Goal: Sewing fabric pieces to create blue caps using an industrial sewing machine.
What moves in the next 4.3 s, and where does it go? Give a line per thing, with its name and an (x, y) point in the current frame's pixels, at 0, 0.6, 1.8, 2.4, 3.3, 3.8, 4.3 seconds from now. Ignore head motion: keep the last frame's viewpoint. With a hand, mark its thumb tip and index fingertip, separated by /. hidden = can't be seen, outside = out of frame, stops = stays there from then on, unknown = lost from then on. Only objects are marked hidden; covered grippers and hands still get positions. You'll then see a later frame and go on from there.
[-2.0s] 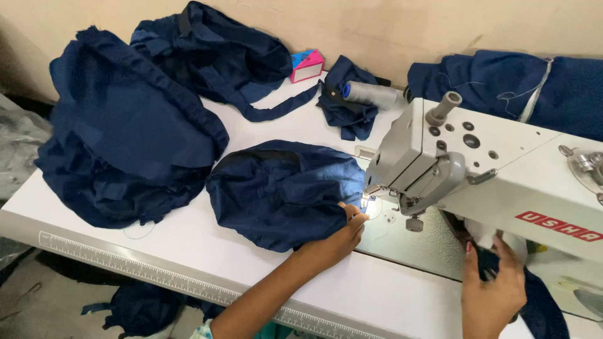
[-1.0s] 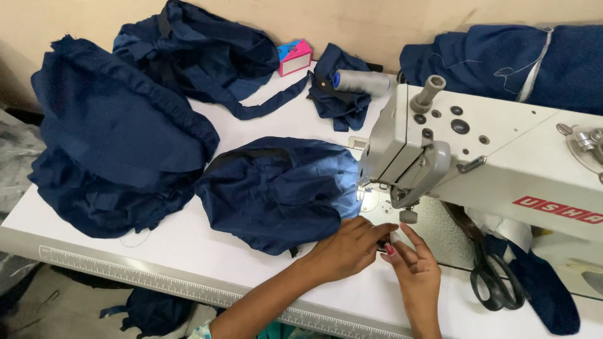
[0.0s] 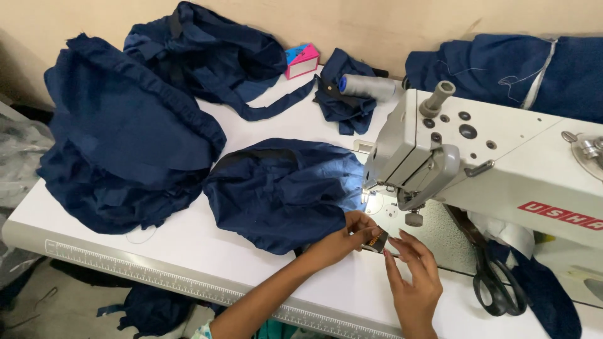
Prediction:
small fabric label: (376, 240) (390, 241) (372, 222) hidden hidden hidden hidden
left hand: (378, 232)/(375, 235) (382, 238)/(384, 232) (336, 222)/(346, 208) (337, 218)/(337, 205) (337, 228)/(340, 222) (332, 217)/(331, 207) (345, 239)/(343, 233)
right hand: (388, 254)/(394, 238) (391, 252)/(388, 247) (383, 230)/(383, 223) (389, 229)/(369, 217) (384, 236)/(367, 218) (375, 235)/(365, 218) (376, 236)/(359, 219)

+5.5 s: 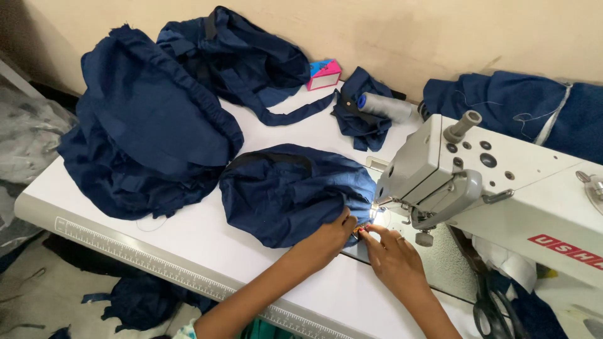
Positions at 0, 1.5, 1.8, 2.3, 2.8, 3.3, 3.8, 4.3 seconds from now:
navy blue cap with black band: (295, 195) (296, 195) (294, 196) (294, 205) (295, 206) (298, 209) (308, 203) (301, 195)
left hand: (343, 235)/(350, 220) (355, 246)/(354, 239) (355, 247)/(358, 239) (362, 242)/(364, 232) (371, 233)/(370, 222) (346, 285)/(364, 267) (302, 166)/(305, 151) (343, 227)/(355, 214)
right hand: (371, 247)/(365, 229) (361, 247)/(367, 228) (365, 246)/(367, 233) (371, 244)/(371, 226) (375, 242)/(377, 221) (376, 245)/(379, 226) (343, 266)/(357, 234) (318, 289)/(336, 251)

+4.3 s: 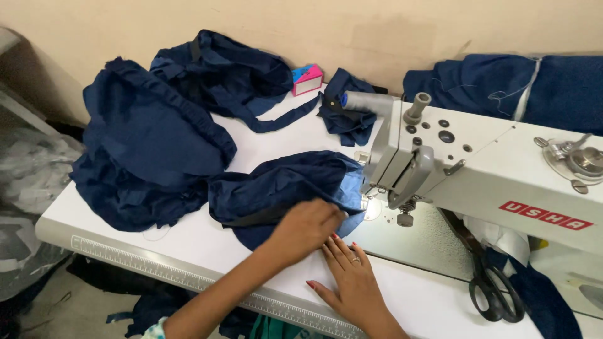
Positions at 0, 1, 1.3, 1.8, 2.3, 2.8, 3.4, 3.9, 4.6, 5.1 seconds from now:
navy blue cap with black band: (285, 196) (282, 204) (280, 206) (280, 208) (282, 208) (298, 211) (308, 190) (298, 187) (304, 212) (296, 198)
left hand: (327, 221)/(336, 207) (345, 235)/(345, 228) (344, 233)/(344, 229) (348, 226)/(348, 223) (349, 226)/(349, 222) (365, 230)/(366, 219) (347, 228)/(354, 218) (334, 226)/(340, 218) (274, 209)/(280, 199) (239, 203)/(240, 178)
right hand: (310, 282)/(325, 245) (314, 279)/(325, 257) (318, 275)/(328, 256) (322, 268)/(332, 251) (328, 267)/(336, 251) (340, 276)/(351, 257) (344, 264)/(340, 255) (339, 261)/(335, 252) (341, 277)/(348, 256) (326, 257)/(332, 229)

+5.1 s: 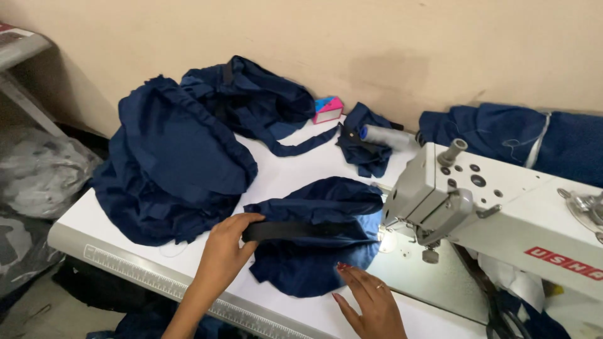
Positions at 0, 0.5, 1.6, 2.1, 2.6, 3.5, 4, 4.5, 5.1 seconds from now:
navy blue cap with black band: (313, 235) (290, 248) (312, 230) (313, 229) (314, 229) (314, 231) (311, 233) stops
left hand: (258, 240)/(260, 216) (282, 213)/(272, 185) (245, 242)/(257, 211) (255, 240)/(252, 204) (251, 239)/(253, 206) (289, 300)/(297, 276) (283, 300)/(293, 281) (296, 300)/(300, 280) (317, 312)/(326, 286)
right hand: (337, 295)/(343, 267) (319, 230)/(308, 217) (308, 272)/(302, 265) (307, 293)/(292, 278) (309, 295)/(296, 281) (303, 298)/(299, 291) (332, 293)/(323, 281) (333, 299)/(324, 285) (335, 300)/(332, 292)

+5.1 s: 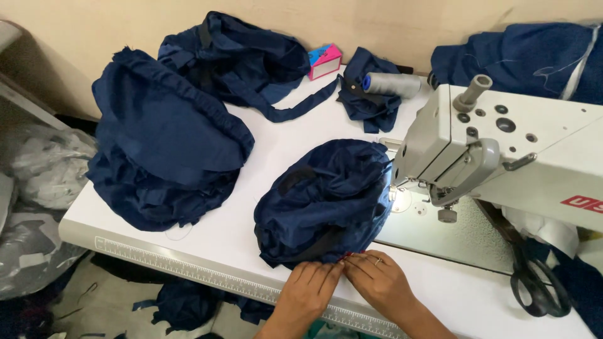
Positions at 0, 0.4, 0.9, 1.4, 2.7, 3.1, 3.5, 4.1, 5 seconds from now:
navy blue cap with black band: (323, 202) (323, 207) (320, 209) (322, 209) (330, 200) (330, 199) (333, 194) (335, 187) (336, 172)
left hand: (329, 285)/(338, 260) (337, 287)/(343, 268) (330, 280)/(348, 270) (335, 285)/(354, 273) (361, 267)/(372, 249) (363, 266)/(373, 249) (371, 255)/(378, 245) (377, 241)/(383, 224) (382, 223)/(386, 208)
right hand: (350, 272)/(346, 263) (388, 258)/(371, 238) (399, 242)/(382, 226) (399, 243)/(385, 227) (405, 238)/(387, 222) (403, 237)/(386, 220) (406, 225)/(391, 209) (406, 229)/(389, 214) (408, 226)/(396, 208)

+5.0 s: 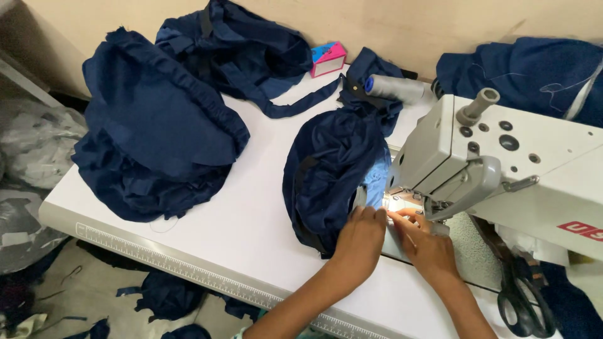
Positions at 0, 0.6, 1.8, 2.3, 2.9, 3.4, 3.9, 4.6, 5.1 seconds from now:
left hand: (376, 231)/(382, 216) (357, 220)/(368, 217) (351, 212)/(367, 210) (359, 213)/(358, 213) (358, 214)/(358, 217) (353, 221)/(360, 222) (362, 223)/(365, 226) stops
right hand: (403, 235)/(392, 216) (396, 237)/(383, 222) (389, 236)/(374, 217) (386, 237)/(376, 223) (385, 242)/(375, 232) (387, 244)/(377, 232) (386, 242)/(378, 233) (390, 245)/(377, 229) (393, 244)/(379, 229)

